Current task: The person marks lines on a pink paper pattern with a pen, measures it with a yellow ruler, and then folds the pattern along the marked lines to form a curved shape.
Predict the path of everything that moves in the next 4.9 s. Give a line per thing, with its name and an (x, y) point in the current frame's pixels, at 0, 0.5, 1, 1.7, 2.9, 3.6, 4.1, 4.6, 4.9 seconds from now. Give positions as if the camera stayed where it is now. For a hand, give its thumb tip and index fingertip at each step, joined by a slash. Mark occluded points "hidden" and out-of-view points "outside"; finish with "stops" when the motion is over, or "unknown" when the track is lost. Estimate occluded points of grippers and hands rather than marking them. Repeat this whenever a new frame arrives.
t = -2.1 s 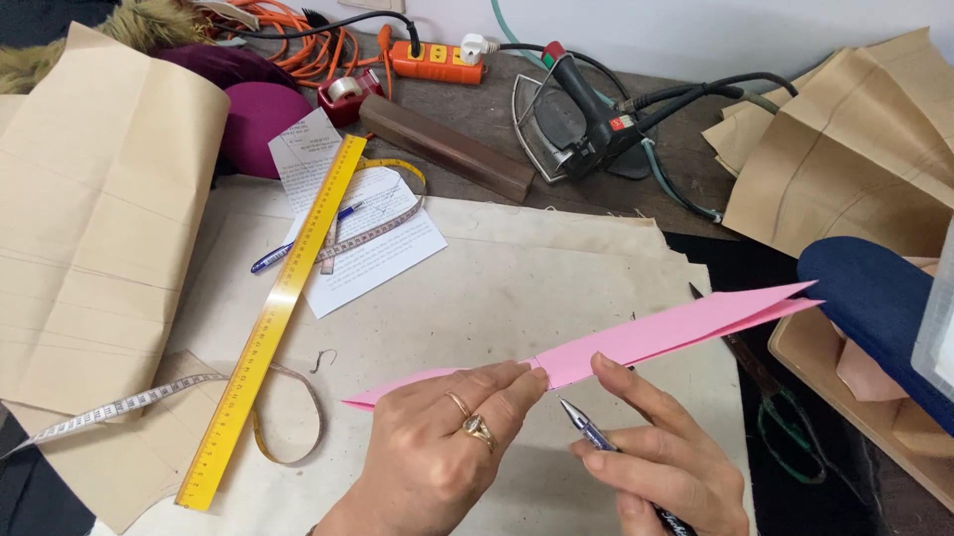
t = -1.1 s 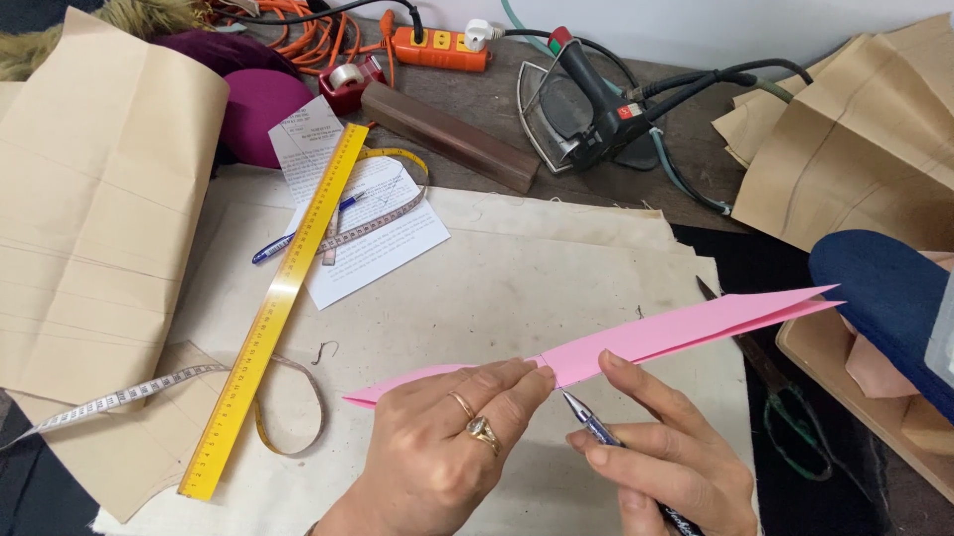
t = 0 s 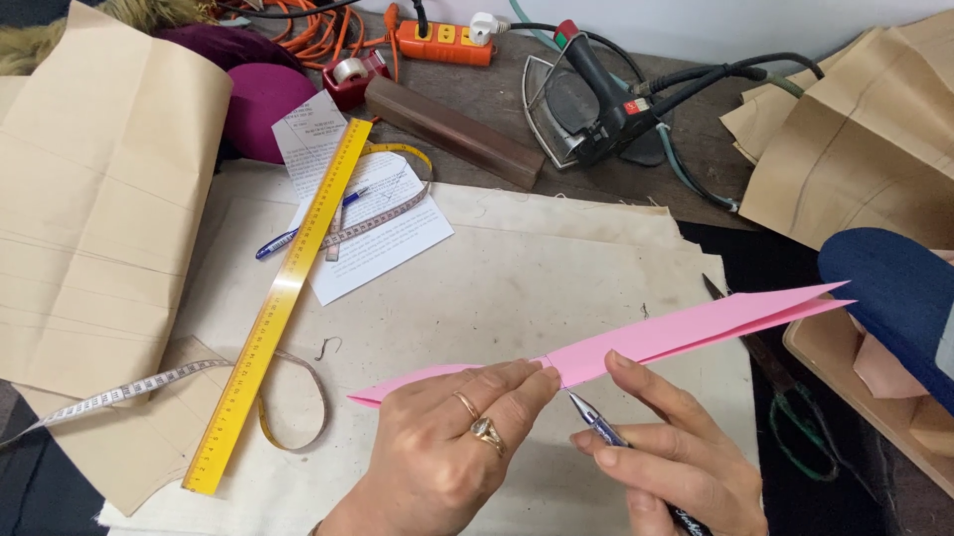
pink paper pattern: (605, 350) (606, 350) (604, 369) (487, 408) (513, 359) stops
yellow ruler: (280, 301) (280, 301) (280, 301) (280, 301) (301, 265) (345, 329) (382, 328) stops
black pen: (638, 465) (639, 466) (668, 453) (582, 393) (602, 354) (590, 354) (582, 354) stops
left hand: (524, 397)/(553, 376) (525, 395)/(555, 375) (525, 379)/(540, 376) (492, 343)/(495, 350) (315, 271)/(287, 240) (380, 373)/(404, 332) (473, 358)/(480, 333) stops
right hand: (638, 467)/(603, 462) (640, 464)/(602, 460) (664, 458)/(628, 440) (537, 390)/(539, 383) (580, 336)/(575, 334) (560, 346)/(571, 323) (548, 356)/(559, 330) stops

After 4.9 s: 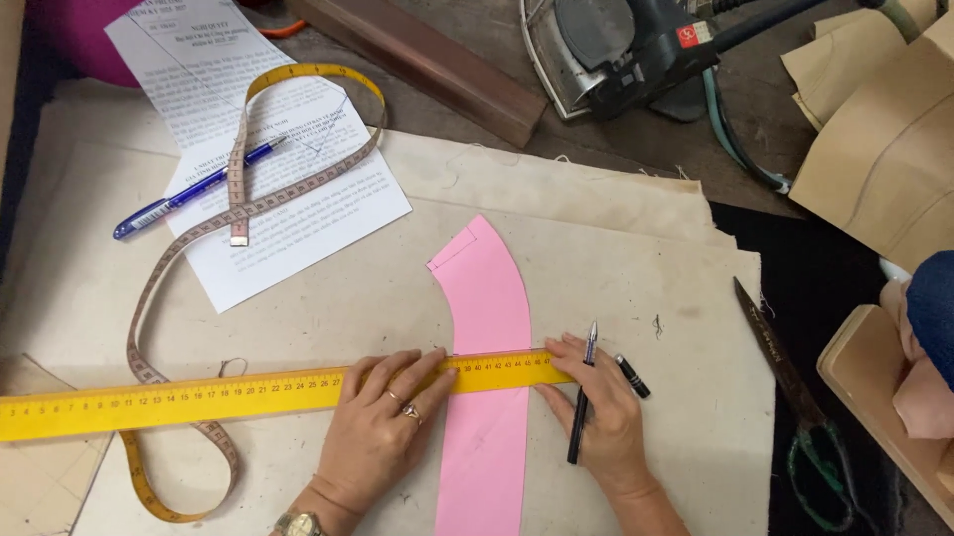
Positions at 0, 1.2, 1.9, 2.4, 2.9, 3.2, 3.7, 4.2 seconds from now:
left hand: (428, 391)/(450, 370) (429, 389)/(450, 368) (428, 388)/(450, 369) (431, 384)/(449, 368) (431, 386)/(451, 368) (436, 403)/(447, 389) (491, 439)/(499, 392) (505, 440)/(516, 388)

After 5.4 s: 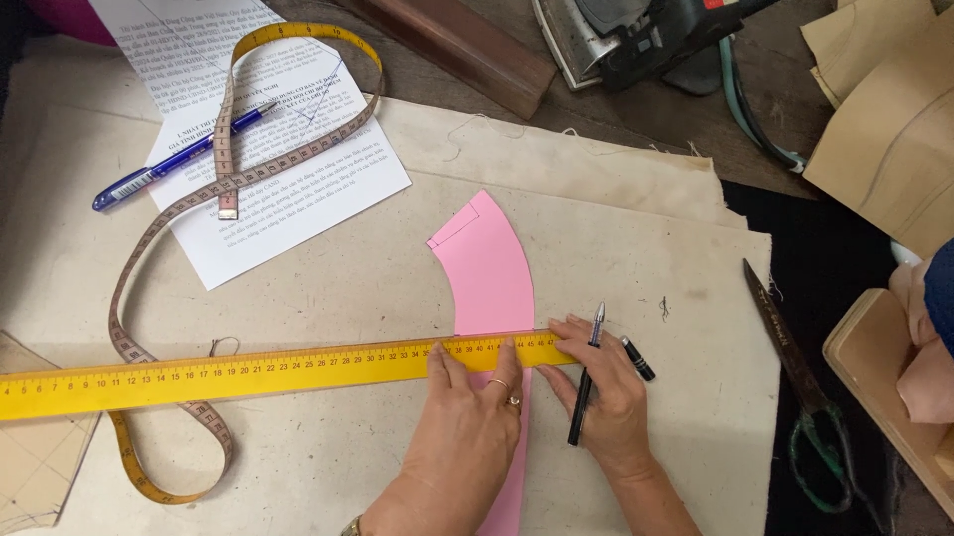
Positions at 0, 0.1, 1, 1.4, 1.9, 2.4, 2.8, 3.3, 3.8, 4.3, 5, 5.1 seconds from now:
yellow ruler: (259, 372) (259, 372) (286, 371) (284, 372) (281, 372) (280, 373) (275, 371) (276, 372) (275, 371) (268, 388) (95, 206) (63, 258)
black pen: (587, 374) (587, 374) (585, 376) (585, 375) (586, 376) (597, 358) (528, 323) (521, 326) (599, 320) (706, 344) stops
left hand: (507, 429)/(516, 384) (509, 426)/(517, 380) (511, 426)/(517, 386) (511, 429)/(518, 385) (509, 430)/(518, 382) (510, 429)/(513, 394) (512, 423)/(516, 388) (513, 425)/(514, 394) (517, 428)/(521, 385) (348, 400)/(345, 349) (143, 212)/(105, 174) (250, 221)/(245, 189)
right hand: (539, 370)/(557, 338) (538, 370)/(557, 338) (539, 369)/(556, 343) (538, 370)/(556, 343) (539, 368)/(557, 340) (559, 329)/(523, 311) (488, 331)/(478, 335) (485, 330)/(471, 338) (562, 319)/(556, 328) (686, 332)/(674, 307) (693, 381)/(693, 344) (672, 391)/(668, 364)

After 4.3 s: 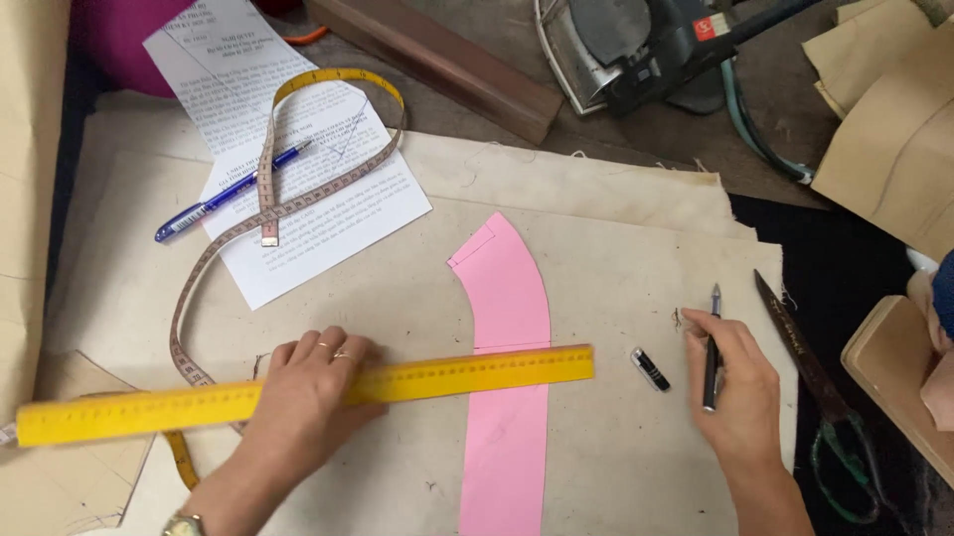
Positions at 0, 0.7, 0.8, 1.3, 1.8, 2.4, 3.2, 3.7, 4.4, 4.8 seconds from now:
pink paper pattern: (508, 395) (508, 395) (508, 395) (536, 409) (560, 454) (556, 425) stops
yellow ruler: (310, 393) (169, 237) (150, 282) stops
black pen: (713, 350) (714, 345) (714, 345) (714, 345) (703, 367) (699, 426) (694, 448) (651, 463) (618, 469) (583, 452)
black pen cap: (650, 369) (650, 369) (650, 369) (650, 369) (650, 369) (642, 367) (620, 402) hidden hidden hidden
left hand: (378, 408)/(374, 360) (200, 240)/(170, 209) (290, 245)/(287, 218) (476, 278)/(468, 272) (533, 368)/(552, 345) (623, 358)/(621, 351) (602, 398)/(603, 397) (630, 410)/(578, 455) (604, 425)/(553, 462) (571, 431)/(519, 445)
right hand: (693, 339)/(681, 315) (703, 386)/(702, 351) (683, 396)/(678, 370) (671, 399)/(688, 366) (710, 391)/(703, 369) (712, 453)/(700, 427) (680, 449)/(668, 435) (631, 429)/(636, 462) (605, 403)/(610, 450) (579, 379)/(568, 425)

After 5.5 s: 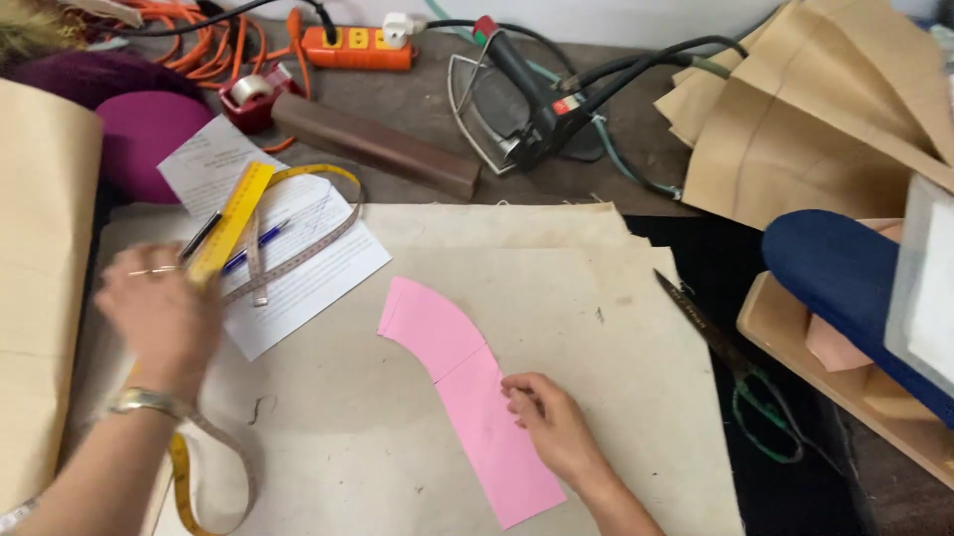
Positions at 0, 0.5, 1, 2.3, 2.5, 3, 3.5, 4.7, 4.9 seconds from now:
pink paper pattern: (477, 390) (460, 402) (466, 408) (508, 337) (518, 329) (490, 319) (454, 311) stops
yellow ruler: (179, 305) (151, 362) stops
black pen: (197, 240) (170, 263) stops
left hand: (217, 279)/(177, 251) (416, 371)/(444, 304) (416, 393)/(435, 321) (407, 356)/(418, 310) (487, 374)/(517, 335) (443, 361)/(472, 336) (458, 381)/(465, 335) (338, 455)/(347, 408) (344, 452)/(349, 408)
right hand: (518, 394)/(503, 387) (516, 383)/(501, 377) (494, 383)/(492, 366) (616, 373)/(618, 371) (612, 357)/(616, 356) (596, 338)/(593, 338) (582, 340)/(582, 323) (571, 416)/(563, 384) (573, 412)/(570, 385)

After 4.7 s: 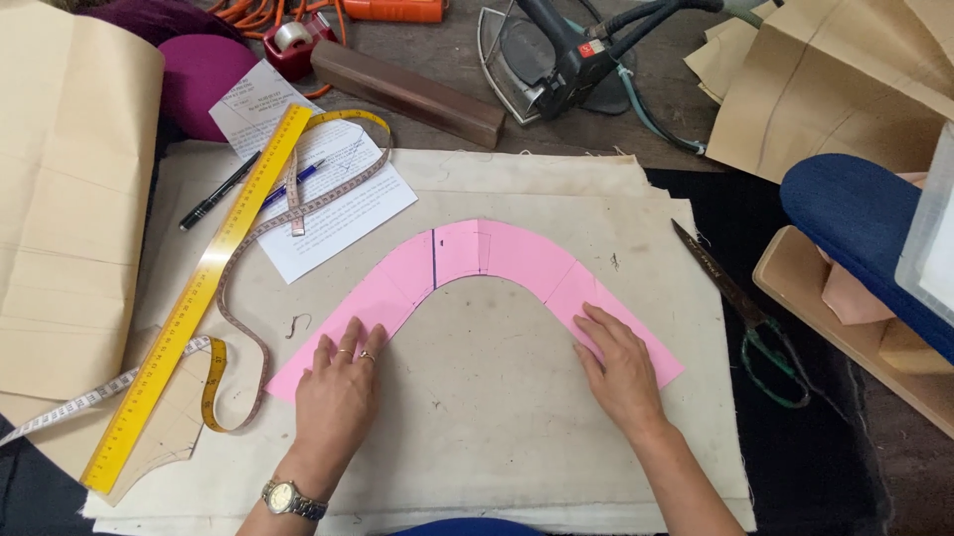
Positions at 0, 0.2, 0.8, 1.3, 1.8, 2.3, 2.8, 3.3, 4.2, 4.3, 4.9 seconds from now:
pink paper pattern: (480, 247) (480, 247) (483, 249) (483, 250) (480, 254) (461, 250) (494, 258) (492, 261) (503, 276) (506, 278) (512, 278)
left hand: (365, 368)/(374, 330) (370, 367)/(376, 330) (384, 351)/(374, 330) (378, 351)/(340, 305) (339, 331)/(336, 330) (452, 311)/(444, 232) (479, 292)/(495, 223) (486, 294)/(496, 226) (482, 297)/(498, 253) (495, 306)/(507, 258) (485, 288)/(494, 268)
right hand: (581, 347)/(575, 319) (583, 344)/(581, 320) (595, 334)/(612, 301) (599, 333)/(629, 300) (609, 348)/(600, 342) (572, 317)/(589, 303) (583, 303)/(600, 298) (517, 320)/(547, 254) (528, 310)/(544, 260) (526, 311)/(538, 264) (523, 301)/(528, 273)

